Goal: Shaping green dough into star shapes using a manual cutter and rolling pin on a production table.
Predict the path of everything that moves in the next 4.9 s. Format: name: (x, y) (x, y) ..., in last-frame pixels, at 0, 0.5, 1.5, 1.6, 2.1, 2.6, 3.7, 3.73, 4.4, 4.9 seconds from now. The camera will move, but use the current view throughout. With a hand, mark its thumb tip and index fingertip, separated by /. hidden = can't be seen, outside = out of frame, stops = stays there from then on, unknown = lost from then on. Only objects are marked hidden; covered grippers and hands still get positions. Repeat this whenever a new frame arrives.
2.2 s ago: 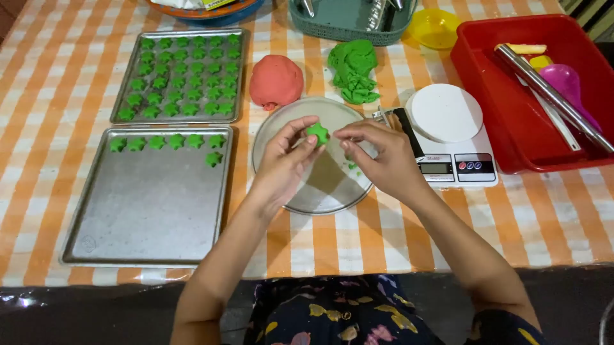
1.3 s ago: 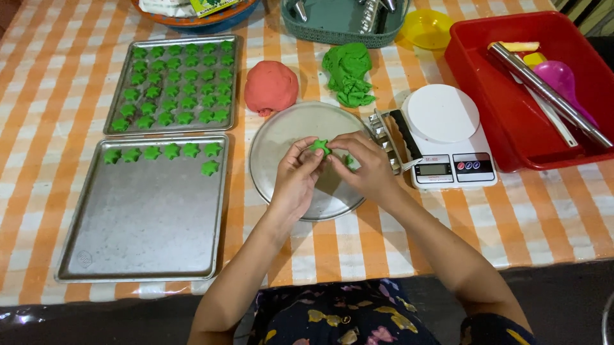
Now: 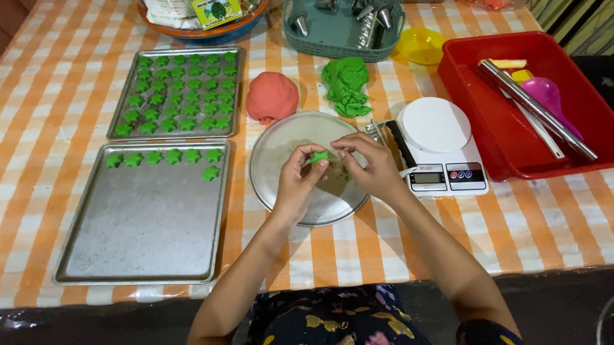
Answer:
green dough star: (319, 157) (319, 159) (319, 155) (320, 156) (320, 157) (321, 159) (323, 156) (323, 155) (270, 151) (187, 168)
left hand: (325, 159)/(322, 147) (327, 162)/(325, 149) (324, 159)/(320, 142) (326, 160)/(320, 145) (325, 159)/(318, 140) (324, 159)/(322, 147) (324, 160)/(324, 147) (324, 159)/(324, 147) (280, 157)/(274, 139) (191, 165)/(183, 160)
right hand: (341, 150)/(333, 147) (331, 161)/(326, 158) (337, 153)/(329, 147) (336, 153)/(328, 150) (333, 158)/(327, 156) (332, 160)/(327, 155) (335, 158)/(330, 152) (335, 158)/(329, 153) (339, 153)/(333, 146) (333, 158)/(326, 158)

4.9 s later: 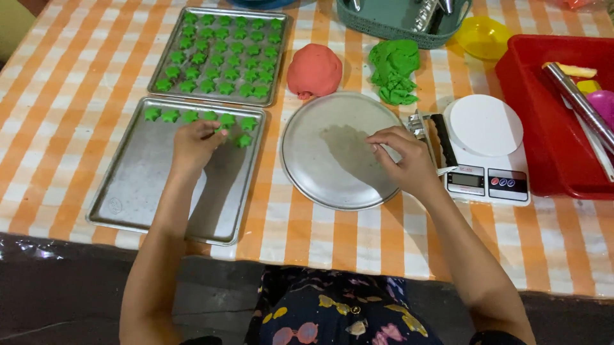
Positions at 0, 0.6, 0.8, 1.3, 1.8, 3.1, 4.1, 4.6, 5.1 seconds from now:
green dough portion: (395, 89) (395, 89) (395, 89) (395, 89) (395, 89) (391, 86) (361, 131) (352, 130) (357, 125)
left hand: (225, 130)/(218, 124) (216, 129)/(218, 127) (237, 137)/(239, 131) (334, 195)/(335, 176) (334, 195)/(335, 177) (331, 197)/(333, 176) (365, 124)/(364, 119) (340, 112)/(346, 120) (349, 113)/(347, 114)
right hand: (373, 145)/(366, 143) (396, 145)/(384, 137) (379, 167)/(374, 151) (391, 171)/(382, 169) (386, 172)/(375, 170) (387, 97)/(385, 87) (367, 148)/(362, 133) (478, 163)/(459, 145) (505, 209)/(493, 185)

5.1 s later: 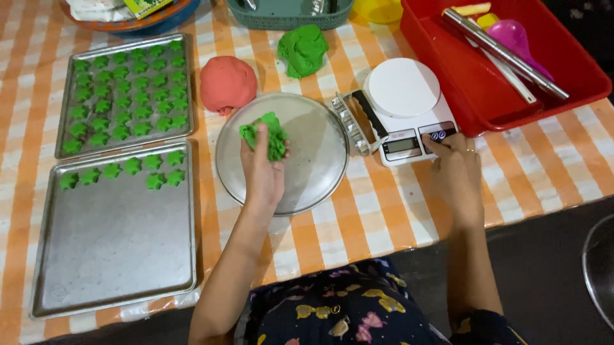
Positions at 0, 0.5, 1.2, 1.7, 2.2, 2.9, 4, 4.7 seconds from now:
green dough portion: (266, 135) (278, 142) (297, 156) (353, 121) (407, 88) stops
white plastic spatula: (507, 73) (507, 73) (507, 73) (507, 73) (507, 73) (487, 61) (322, 63) (322, 48)
thin wooden toothpick: hidden hidden hidden hidden (264, 109) (285, 86) hidden hidden
left hand: (262, 122)/(264, 122) (286, 129)/(285, 122) (246, 129)/(286, 144) (263, 129)/(286, 109) (266, 113)/(271, 96) (293, 87)/(297, 80) (294, 79)/(295, 78) (300, 60)/(299, 63)
right hand: (443, 161)/(426, 142) (447, 155)/(429, 138) (277, 148)/(289, 159) (386, 60)/(386, 49) (502, 93)/(512, 96) (498, 85)/(494, 79) (355, 86)/(336, 63) (345, 71)/(334, 53)

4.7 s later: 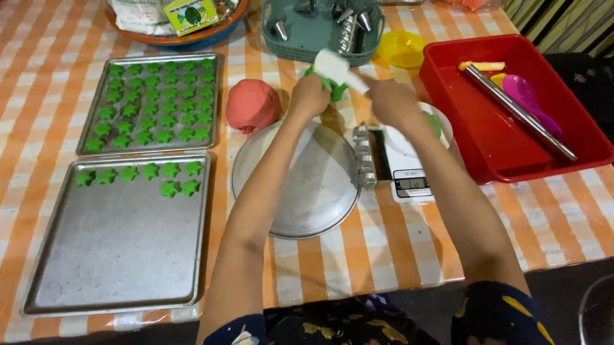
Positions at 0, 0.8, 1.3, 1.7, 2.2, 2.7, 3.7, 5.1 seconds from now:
green dough portion: (432, 127) (432, 130) (432, 90) (358, 142) (311, 155) (313, 135) (329, 163) (323, 175)
white plastic spatula: (359, 84) (485, 123) (473, 121) stops
left hand: (326, 89)/(325, 92) (438, 154)/(430, 118) (429, 92)/(424, 67) (320, 103)/(343, 108) (272, 98)/(292, 53) (242, 104)/(272, 92) (267, 153)/(242, 50) (289, 104)/(311, 133)
right hand: (372, 106)/(363, 88) (500, 140)/(489, 124) (483, 100)/(487, 67) (405, 105)/(356, 114) (319, 132)/(292, 123) (333, 96)/(315, 101) (299, 150)/(297, 160) (341, 110)/(310, 122)

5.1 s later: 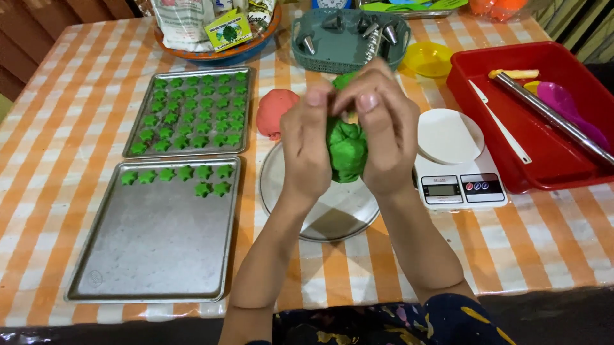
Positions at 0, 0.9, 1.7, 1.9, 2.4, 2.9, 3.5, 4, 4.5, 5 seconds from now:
green dough portion: (346, 149) (358, 122) (343, 140) (340, 141) (348, 117) (346, 130) (352, 133) (343, 116) (347, 141) (325, 142)
left hand: (315, 93)/(335, 125) (352, 85)/(343, 103) (312, 76)/(323, 55) (316, 71)/(321, 62) (333, 76)/(344, 89) (321, 72)/(327, 118) (319, 84)/(324, 67) (328, 76)/(338, 84) (315, 79)/(329, 93) (287, 99)/(293, 28)
right hand: (364, 97)/(335, 113) (422, 54)/(369, 90) (351, 79)/(344, 104) (344, 75)/(336, 113) (375, 67)/(350, 72) (382, 82)/(348, 114) (406, 74)/(366, 111) (442, 68)/(388, 75) (400, 101)/(344, 129) (325, 92)/(312, 117)

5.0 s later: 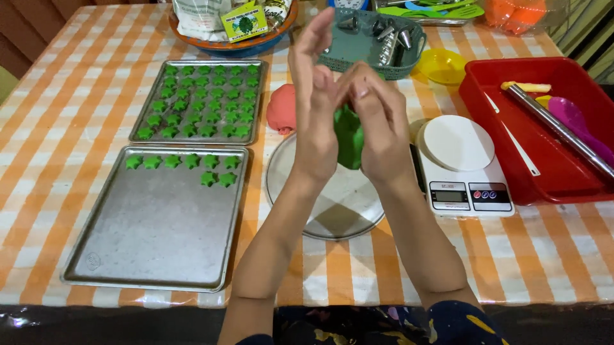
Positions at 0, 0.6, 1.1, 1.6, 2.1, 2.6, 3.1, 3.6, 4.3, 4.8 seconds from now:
green dough portion: (348, 136) (374, 111) (365, 124) (345, 141) (367, 122) (349, 109) (363, 146) (359, 140) (373, 130) (349, 148)
left hand: (319, 87)/(325, 18) (370, 73)/(393, 66) (328, 79)/(344, 125) (307, 91)/(309, 14) (401, 101)/(404, 71) (302, 57)/(329, 58) (332, 82)/(384, 24) (341, 70)/(379, 57) (360, 71)/(388, 94) (305, 66)/(329, 38)
right hand: (354, 84)/(336, 110) (488, 70)/(430, 71) (419, 72)/(375, 99) (352, 99)/(325, 87) (436, 94)/(379, 121) (411, 102)/(366, 93) (375, 100)/(375, 142) (384, 88)/(370, 124) (442, 74)/(390, 116) (355, 102)/(336, 138)

